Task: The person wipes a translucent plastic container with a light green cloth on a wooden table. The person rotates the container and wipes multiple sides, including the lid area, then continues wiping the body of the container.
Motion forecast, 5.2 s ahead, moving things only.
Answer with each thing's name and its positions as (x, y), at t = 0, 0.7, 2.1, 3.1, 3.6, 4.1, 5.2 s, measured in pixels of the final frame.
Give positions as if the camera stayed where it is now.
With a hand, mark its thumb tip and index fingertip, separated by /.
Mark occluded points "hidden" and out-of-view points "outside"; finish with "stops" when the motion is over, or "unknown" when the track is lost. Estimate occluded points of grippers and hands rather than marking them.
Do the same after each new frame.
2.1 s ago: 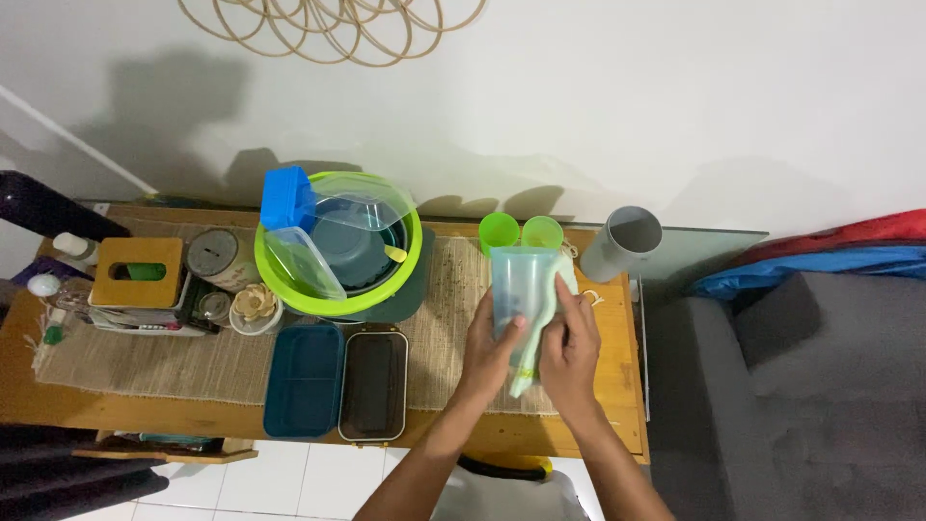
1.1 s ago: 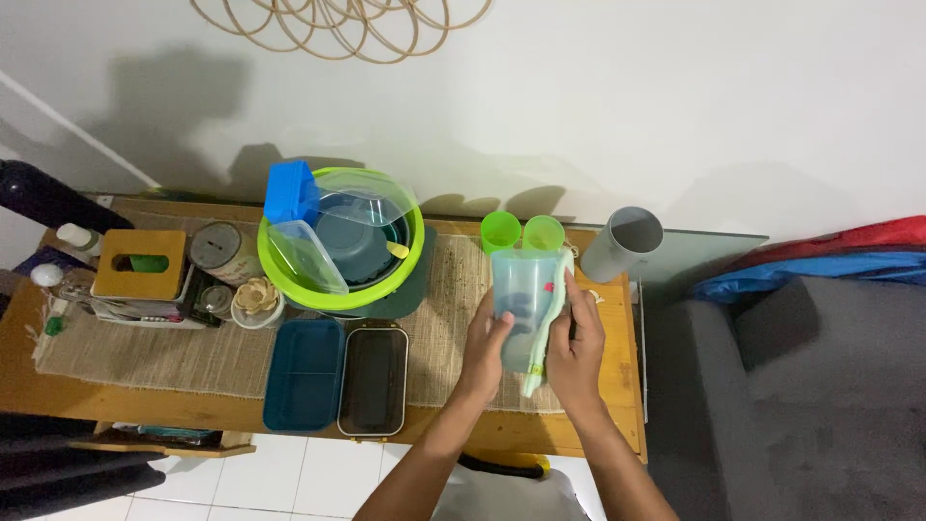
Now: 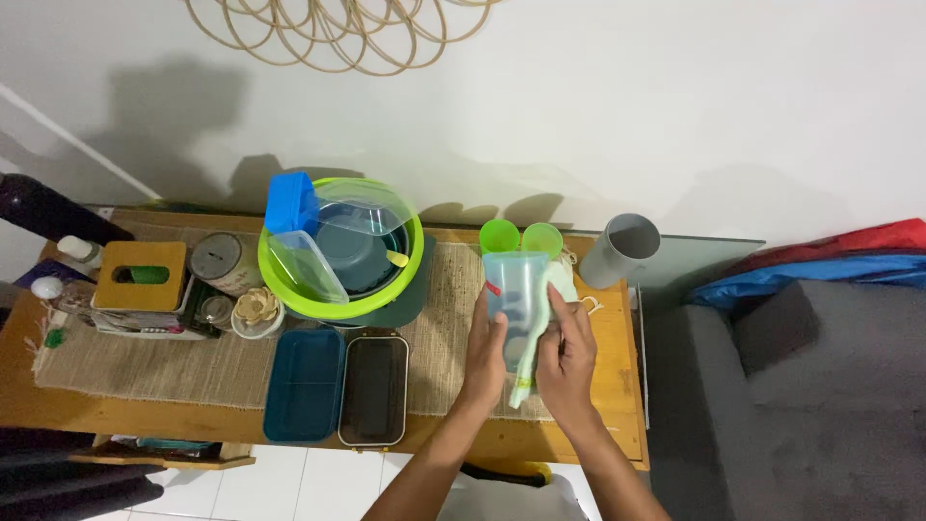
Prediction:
translucent light blue plastic cup: (517, 308) (522, 311) (523, 309) (518, 308) (515, 304) (515, 303) (503, 294)
light green cloth: (541, 324) (555, 356) (550, 342) (553, 301) (550, 295) (548, 294) (540, 290)
left hand: (498, 311)/(490, 280) (489, 309)/(482, 269) (544, 329)/(508, 276) (539, 329)/(505, 278) (538, 326)/(505, 275) (529, 323)/(499, 277) (526, 310)/(490, 270)
right hand: (557, 325)/(555, 284) (554, 308)/(538, 286) (567, 338)/(566, 308) (552, 333)/(535, 299) (559, 328)/(537, 292) (547, 324)/(531, 291) (543, 320)/(527, 289)

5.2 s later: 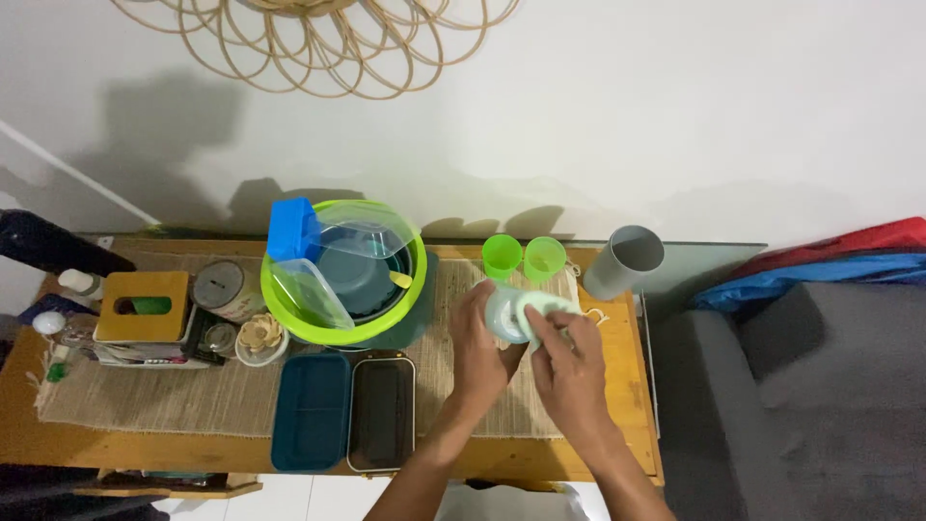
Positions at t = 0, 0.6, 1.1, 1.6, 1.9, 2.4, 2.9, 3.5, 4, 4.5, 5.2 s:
light green cloth: (543, 308) (530, 317) (535, 320) (536, 324) (544, 314) (542, 312) (543, 312) (544, 318) (535, 305) (529, 309) (522, 311)
right hand: (547, 339)/(529, 308) (528, 347)/(512, 320) (538, 352)/(514, 326) (538, 357)/(515, 329) (548, 343)/(528, 313) (544, 342)/(525, 314) (550, 340)/(526, 312) (551, 348)/(524, 324) (540, 338)/(516, 308) (530, 341)/(505, 311) (530, 341)/(502, 310)

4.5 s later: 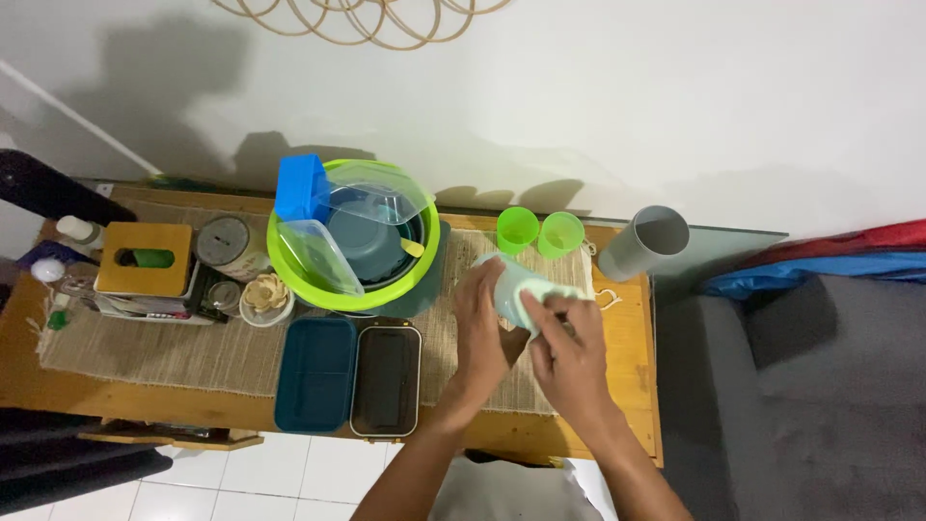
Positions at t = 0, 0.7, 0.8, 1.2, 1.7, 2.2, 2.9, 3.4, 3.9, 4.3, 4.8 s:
translucent light blue plastic cup: (511, 287) (518, 292) (520, 300) (523, 296) (524, 295) (527, 298) (519, 294) stops

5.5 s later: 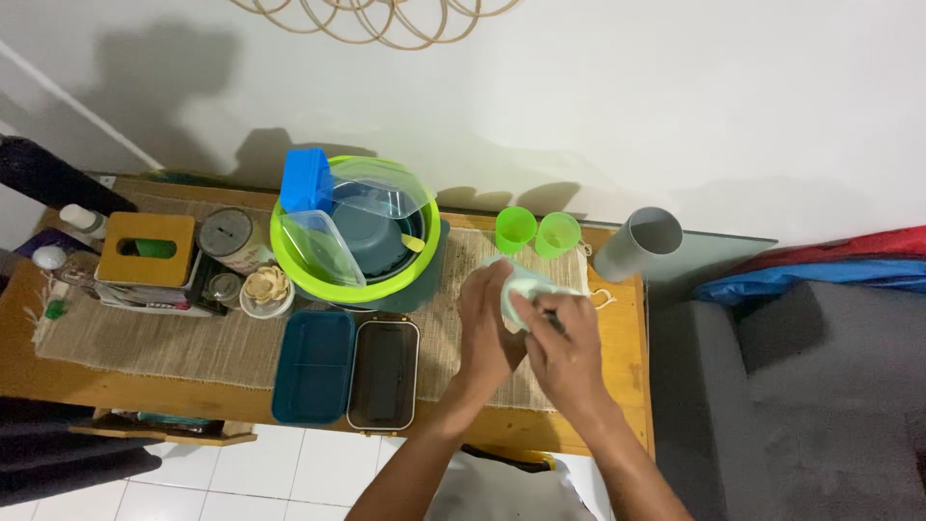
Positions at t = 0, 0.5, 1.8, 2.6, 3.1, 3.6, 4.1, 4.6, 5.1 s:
translucent light blue plastic cup: (518, 287) (508, 287) (504, 295) (487, 276) (494, 284) (491, 287) (492, 291) (514, 302) (516, 288)
light green cloth: (530, 297) (571, 323) (522, 351) (517, 312) (524, 307) (517, 311) (530, 340) (531, 329) (527, 317)
left hand: (536, 315)/(507, 265) (532, 314)/(490, 258) (492, 290)/(490, 277) (470, 262)/(466, 252) (483, 272)/(479, 263) (481, 276)/(476, 266) (479, 280)/(478, 270) (503, 300)/(511, 279) (519, 297)/(493, 267)
right hand: (532, 324)/(513, 299) (596, 298)/(593, 269) (525, 358)/(514, 323) (553, 338)/(531, 296) (516, 324)/(526, 295) (523, 344)/(515, 312) (543, 367)/(517, 366) (553, 359)/(524, 354) (502, 343)/(499, 336)

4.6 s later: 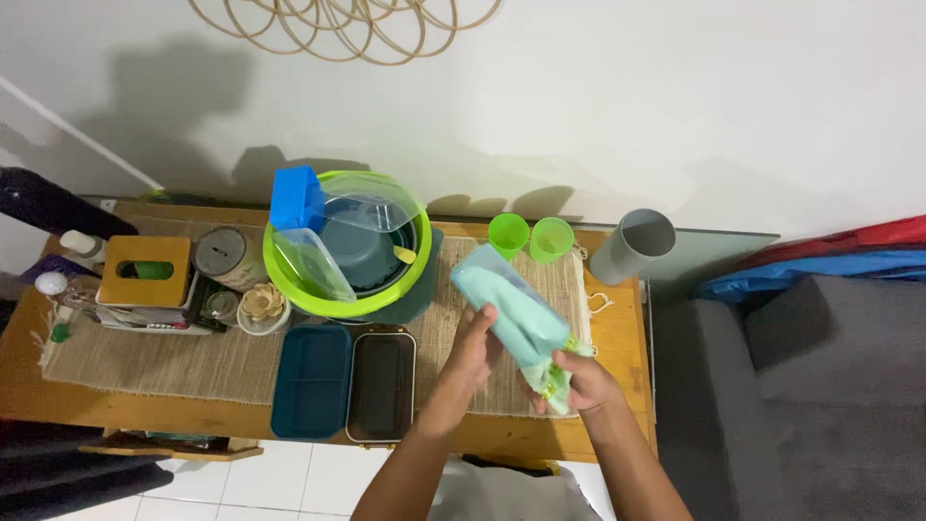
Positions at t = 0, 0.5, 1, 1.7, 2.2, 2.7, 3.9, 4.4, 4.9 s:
translucent light blue plastic cup: (509, 304) (510, 290) (514, 294) (512, 299) (525, 304) (512, 297) (532, 307) stops
light green cloth: (530, 330) (521, 318) (532, 326) (513, 314) (521, 313) (510, 310) (521, 302) (518, 297) (511, 295)
left hand: (497, 302)/(507, 281) (512, 298)/(488, 269) (501, 310)/(497, 273) (496, 310)/(494, 276) (506, 310)/(512, 285) (490, 308)/(503, 280) (528, 306)/(509, 271) stops
right hand: (552, 360)/(523, 355) (497, 345)/(495, 338) (530, 358)/(516, 364) (530, 346)/(517, 329) (534, 361)/(529, 334) (509, 372)/(511, 331) (521, 341)/(536, 305) (518, 343)/(523, 317) (515, 344)/(522, 313)

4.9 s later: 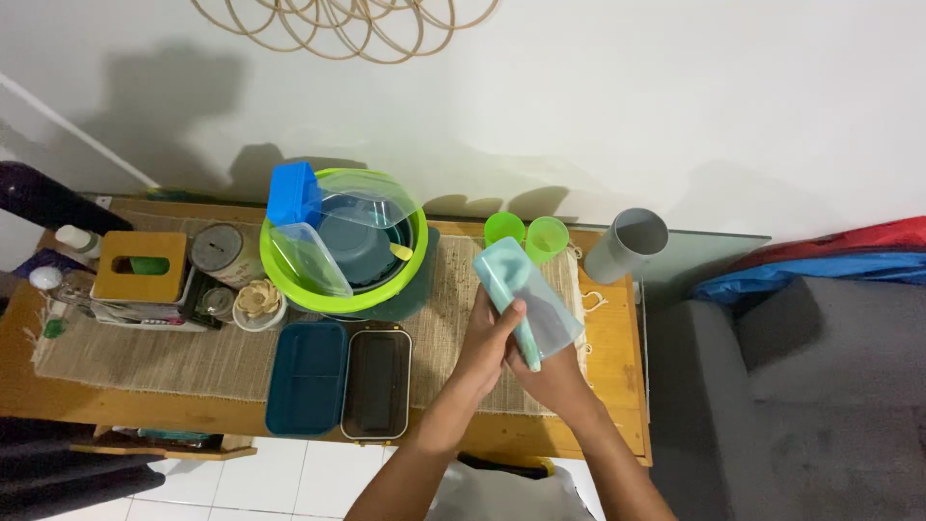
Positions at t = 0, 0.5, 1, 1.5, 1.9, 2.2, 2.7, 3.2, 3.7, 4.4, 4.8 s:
translucent light blue plastic cup: (527, 301) (528, 307) (531, 306) (540, 300) (539, 287) (541, 281) (538, 289) (540, 295) (538, 296) stops
light green cloth: (511, 295) (512, 300) (517, 301) (529, 299) (524, 278) (535, 287) (532, 290) (536, 299) stops
left hand: (530, 301)/(508, 269) (524, 302)/(509, 275) (527, 301)/(508, 272) (536, 300)/(519, 272) (545, 285)/(531, 262) (528, 288)/(522, 260) (534, 291)/(516, 264) (527, 307)/(521, 272) (526, 308)/(518, 272) (527, 311)/(524, 279) (525, 303)/(513, 276)
right hand: (515, 344)/(522, 312) (511, 349)/(515, 317) (520, 352)/(528, 319) (526, 343)/(533, 310) (524, 327)/(533, 294) (525, 322)/(532, 291) (520, 330)/(526, 301) (527, 333)/(535, 298) (525, 337)/(530, 307) (524, 338)/(524, 313) (518, 342)/(527, 313)

